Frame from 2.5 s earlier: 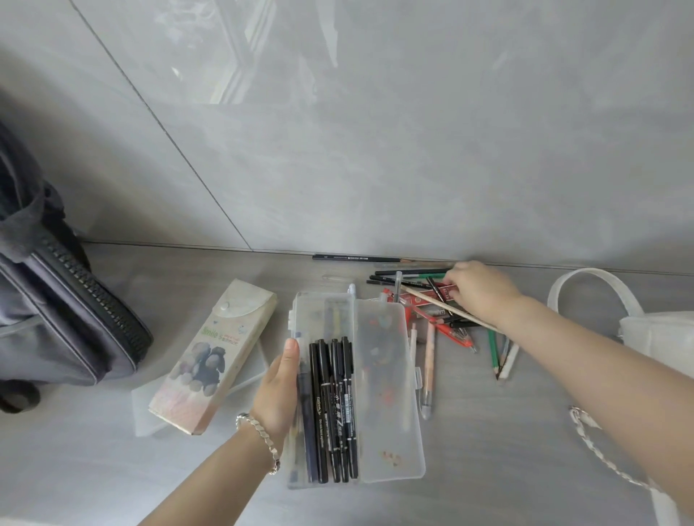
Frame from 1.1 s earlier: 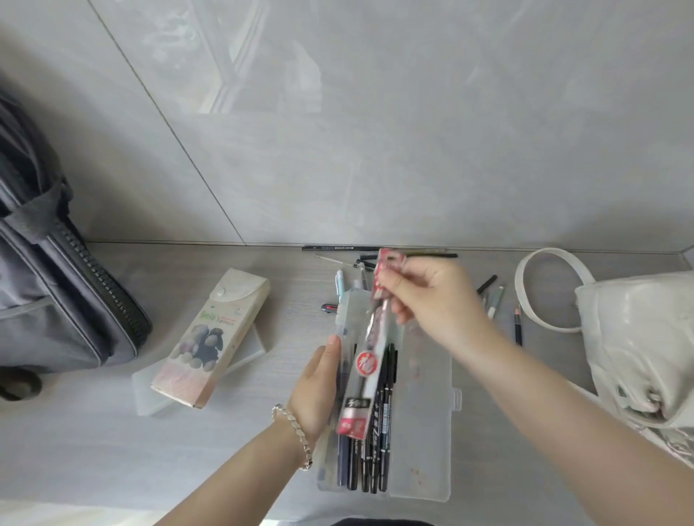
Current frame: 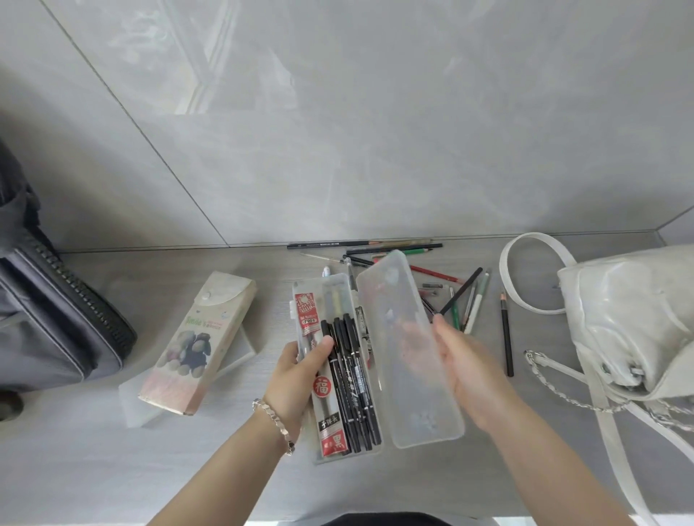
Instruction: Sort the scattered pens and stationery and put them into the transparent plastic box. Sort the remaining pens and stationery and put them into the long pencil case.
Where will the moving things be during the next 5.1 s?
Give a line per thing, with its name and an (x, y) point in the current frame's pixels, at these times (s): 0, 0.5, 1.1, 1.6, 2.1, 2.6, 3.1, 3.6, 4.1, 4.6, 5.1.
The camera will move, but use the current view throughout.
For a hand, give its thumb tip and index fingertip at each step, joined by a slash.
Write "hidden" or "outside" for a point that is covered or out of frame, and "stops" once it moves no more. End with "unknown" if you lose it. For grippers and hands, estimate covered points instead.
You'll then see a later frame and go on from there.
transparent plastic box: (363, 363) (342, 379) (272, 379) (231, 342) (218, 333) stops
red and white refill packet: (320, 374) (342, 381) (276, 379) (248, 357) (220, 336) stops
long cream cartoon pencil case: (198, 343) (198, 343) (203, 330) (196, 320) (320, 357) (363, 346) (272, 389) (270, 404) (299, 412) (272, 403) (237, 388)
red marker and white pen: hidden hidden (356, 311) (356, 311) (356, 311) (356, 311) (371, 335) (379, 305) (319, 346) (271, 364) (248, 319)
gray and blue pens: hidden hidden (327, 309) (327, 309) (327, 309) (327, 309) (327, 309) (327, 309) (336, 315) (342, 320) (347, 323)
left hand: (331, 336)/(330, 341) (326, 341)/(339, 351) (229, 353)/(186, 328) (225, 328)/(166, 297) (318, 397)/(313, 311) (293, 435)/(294, 341) (262, 317)/(263, 354) (255, 338)/(260, 371) (294, 343)/(289, 379) (258, 339)/(263, 371) (224, 319)/(220, 349)
right hand: (427, 319)/(399, 328) (345, 370)/(365, 322) (294, 360)/(307, 348) (258, 337)/(271, 330) (353, 352)/(367, 308) (490, 277)/(482, 297) (371, 304)/(382, 301) (379, 287)/(376, 285) (320, 318)/(341, 300) (272, 333)/(276, 305) (342, 299)/(353, 287)

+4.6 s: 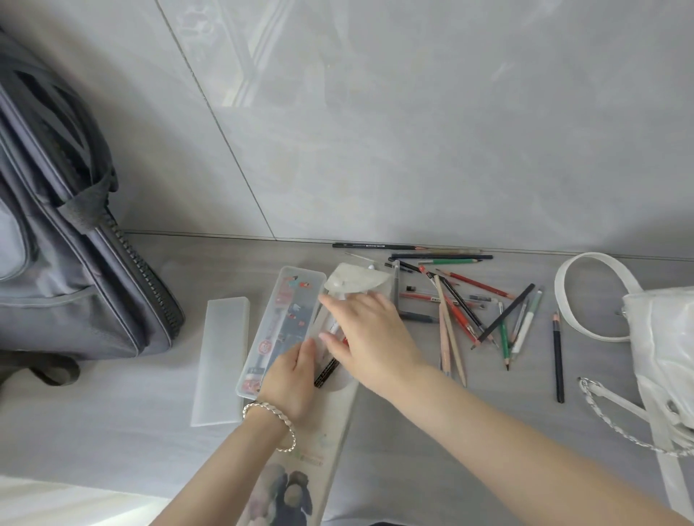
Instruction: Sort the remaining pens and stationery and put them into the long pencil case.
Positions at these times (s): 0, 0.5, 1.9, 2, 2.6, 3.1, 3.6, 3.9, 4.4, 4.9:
long cream cartoon pencil case: (320, 401) (288, 383) (350, 401) (350, 400) (297, 387) (297, 384) (303, 390) (348, 399) (358, 404) (292, 361)
red marker and white pen: (329, 363) (306, 315) (363, 337) (360, 341) (303, 323) (305, 321) (316, 327) (358, 334) (331, 316) (307, 299)
gray and blue pens: (397, 326) (395, 328) (373, 366) (365, 368) (322, 341) (323, 335) (335, 344) (379, 372) (351, 337) (327, 307)
dark gray gel pens: (382, 319) (382, 319) (382, 319) (382, 319) (382, 319) (370, 307) (419, 334) (404, 315) (376, 359) (312, 301)
light blue pen: (372, 290) (372, 290) (372, 290) (372, 290) (372, 290) (372, 290) (372, 290) (372, 290) (372, 290) (354, 298)
left hand: (307, 335)/(312, 368) (277, 312)/(273, 342) (332, 330)/(329, 364) (333, 328)/(330, 365) (276, 324)/(281, 357) (278, 319)/(281, 351) (289, 325)/(291, 357) (332, 331)/(331, 365) (348, 329)/(342, 364) (273, 298)/(277, 327)
right hand: (323, 331)/(328, 304) (386, 303)/(397, 292) (370, 308)/(379, 310) (358, 305)/(368, 319) (383, 304)/(387, 293) (383, 314)/(379, 301) (392, 317)/(409, 315) (383, 289)/(393, 300) (368, 328)/(360, 324) (356, 281)/(358, 274)

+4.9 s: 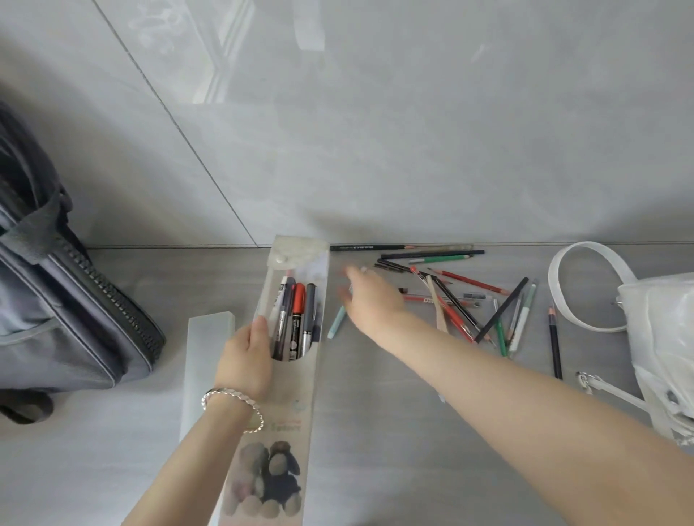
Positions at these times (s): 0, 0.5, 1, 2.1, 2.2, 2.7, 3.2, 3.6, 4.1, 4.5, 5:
long cream cartoon pencil case: (282, 380) (294, 375) (314, 392) (382, 412) (381, 414) (380, 424) (374, 416) (351, 402) (339, 396) (343, 389) (342, 398)
red marker and white pen: (293, 314) (304, 315) (324, 333) (403, 341) (403, 344) (401, 356) (385, 335) (357, 326) (339, 324) (340, 317) (341, 325)
gray and blue pens: (314, 325) (327, 328) (348, 351) hidden hidden hidden hidden hidden hidden hidden hidden
dark gray gel pens: (298, 320) (311, 320) (333, 341) (397, 356) (399, 351) (396, 371) (395, 356) (394, 345) (379, 341) (379, 332) (380, 342)
light blue pen: (344, 309) (375, 280) (412, 288) (458, 363) (438, 384) (487, 340) (413, 386) (380, 362) (364, 356) (363, 345) (362, 356)
thin dark red pen: (421, 298) hidden hidden (421, 354) (407, 352) (400, 385) (385, 371) (374, 361) (359, 358) (360, 349) (361, 359)
peach pen: (440, 320) (440, 320) (440, 320) (440, 320) (440, 320) (440, 320) (440, 320) (440, 320) (440, 320) (440, 320) (418, 340)
clear gel pen: (434, 295) (434, 295) (434, 295) (434, 295) (434, 295) (434, 295) (434, 295) (434, 295) (447, 289) (522, 265) (429, 341)
left hand: (257, 314)/(263, 345) (272, 313)/(271, 346) (291, 328)/(293, 365) (365, 337)/(365, 381) (364, 337)/(364, 380) (365, 345)/(363, 388) (357, 339)/(355, 382) (331, 331)/(332, 369) (316, 332)/(321, 369) (318, 324)/(324, 357) (319, 332)/(320, 372)
right hand: (345, 286)/(347, 278) (382, 297)/(384, 291) (416, 294)/(421, 283) (397, 357)/(400, 388) (378, 387)/(391, 404) (439, 312)/(448, 286) (389, 370)/(388, 341) (481, 304)/(468, 295) (478, 301)/(477, 291) (508, 226)/(500, 240) (426, 352)/(423, 328)

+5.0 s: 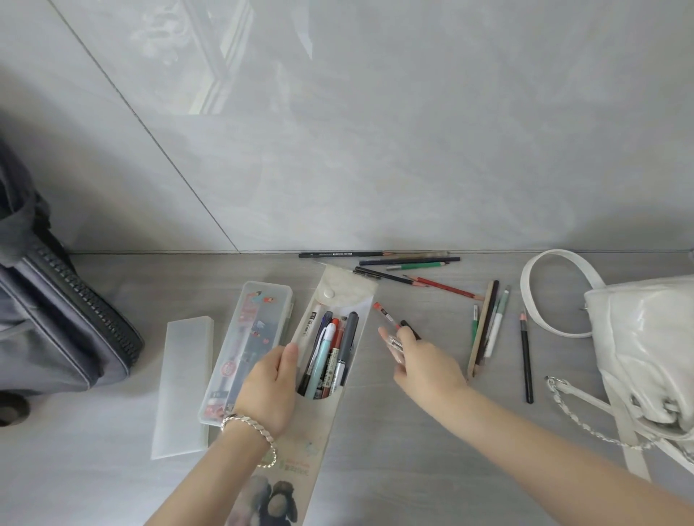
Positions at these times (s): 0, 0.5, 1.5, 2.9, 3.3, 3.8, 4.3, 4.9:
long cream cartoon pencil case: (309, 402) (317, 411) (350, 439) (332, 425) (309, 410) (309, 407) (305, 414) (333, 422)
dark gray gel pens: (346, 347) (355, 355) hidden (383, 364) (342, 344) (342, 340) (339, 349) (374, 354)
light blue pen: (320, 360) (328, 366) (373, 398) (357, 379) (320, 362) (319, 351) (314, 360) (344, 373)
thin dark red pen: (331, 364) (338, 373) hidden hidden hidden (330, 350) (324, 360) hidden
peach pen: (393, 347) (477, 342) (364, 383) (346, 368) (314, 349) (310, 343) (302, 350) (337, 361)
clear gel pen: (397, 347) (472, 379) (425, 368) (365, 385) (322, 350) (312, 327) (305, 333) hidden
white and green pen: (497, 322) (497, 322) hidden (500, 325) (513, 316) (478, 346) (420, 352) (487, 300)
red gel pen: (387, 316) (387, 316) (387, 316) (387, 316) (387, 316) (387, 316) (398, 345) (411, 326)
left hand: (290, 338)/(288, 377) (299, 341)/(299, 379) (339, 360)/(338, 400) (320, 352)/(316, 391) (294, 346)/(310, 377) (290, 330)/(293, 374) (284, 339)/(292, 382) (316, 346)/(311, 388)
right hand: (399, 359)/(397, 334) (441, 307)/(418, 328) (441, 312)/(452, 279) (490, 327)/(506, 319) (500, 320)/(509, 272) (446, 318)/(436, 354) (416, 364)/(427, 363) (433, 293)/(430, 308)

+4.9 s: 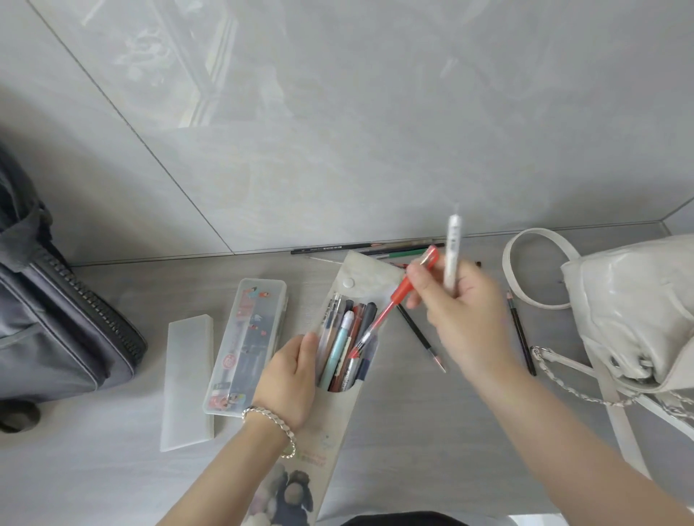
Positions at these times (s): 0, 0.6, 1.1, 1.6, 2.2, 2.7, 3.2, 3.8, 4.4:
long cream cartoon pencil case: (329, 396) (332, 402) (338, 394) (325, 368) (292, 342) (274, 348) (265, 350) (321, 386) (331, 400)
dark gray gel pens: (363, 331) (373, 352) (366, 335) (360, 321) (323, 295) (302, 293) (296, 294) (362, 344) (379, 350)
light blue pen: (336, 350) (340, 359) (346, 353) (331, 328) (294, 306) (275, 307) (267, 308) (330, 344) (343, 354)
peach pen: (327, 336) (333, 345) (339, 337) (324, 312) (285, 299) (267, 302) (260, 303) (321, 331) (335, 338)
white and green pen: (451, 260) (416, 298) (355, 347) (339, 328) (303, 306) (284, 305) (277, 306) (340, 342) (352, 352)
red gel pen: (395, 300) (363, 356) (369, 347) (349, 314) (311, 288) (288, 289) (279, 291) (349, 339) (370, 351)
beige pen: (406, 242) (406, 242) (406, 242) (406, 242) (402, 239) (351, 238) (339, 271) (364, 278) (384, 284)
slim gray pen with black cap: (334, 260) (334, 260) (334, 260) (334, 260) (334, 260) (334, 260) (345, 288) (362, 333) (345, 344)
left hand: (309, 328)/(306, 366) (314, 333)/(309, 372) (322, 325)/(317, 362) (309, 311)/(304, 341) (269, 294)/(278, 323) (250, 298)/(254, 326) (245, 298)/(239, 327) (306, 324)/(303, 358) (322, 331)/(317, 369)
right hand: (410, 265)/(409, 280) (407, 286)/(410, 264) (340, 354)/(355, 298) (381, 273)/(376, 271) (425, 249)/(411, 242) (379, 249)/(384, 242) (351, 280)/(357, 279) (364, 318)/(369, 331) (414, 312)/(400, 295)

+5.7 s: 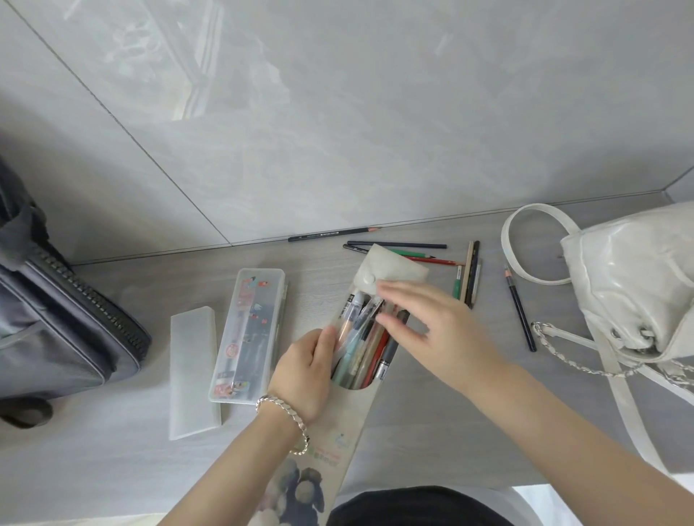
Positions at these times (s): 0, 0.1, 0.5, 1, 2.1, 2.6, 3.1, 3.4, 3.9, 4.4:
long cream cartoon pencil case: (342, 393) (342, 393) (337, 391) (358, 403) (350, 401) (349, 401) (354, 390) (371, 360) (390, 327) (373, 348)
dark gray gel pens: (390, 347) (389, 348) (382, 340) (402, 376) (399, 365) (397, 364) (398, 360) hidden hidden hidden
light blue pen: (347, 356) (347, 355) (341, 349) (365, 366) (365, 355) (363, 352) (362, 350) (387, 327) hidden hidden
peach pen: (346, 325) (347, 327) (337, 323) hidden (349, 336) (362, 328) (375, 321) (382, 317) hidden hidden
red gel pen: (376, 355) (376, 357) (370, 349) (393, 351) hidden (393, 335) (400, 315) (426, 305) (438, 305) hidden
beige pen: (367, 352) (366, 354) (362, 347) (384, 375) (377, 357) (375, 357) (378, 357) hidden hidden hidden
left hand: (329, 320)/(324, 360) (331, 322)/(328, 363) (321, 318)/(316, 360) (349, 328)/(349, 368) (367, 341)/(352, 360) (358, 335)/(342, 362) (364, 323)/(353, 347) (372, 411)/(314, 320) (352, 393)/(321, 328) (347, 395)/(327, 329)
right hand: (377, 311)/(373, 285) (371, 308)/(374, 278) (402, 319)/(393, 308) (365, 302)/(376, 271) (388, 316)/(387, 316) (390, 334)/(397, 306) (363, 311)/(371, 297) (394, 288)/(409, 291) (394, 292)/(409, 294) (409, 315)/(417, 277)

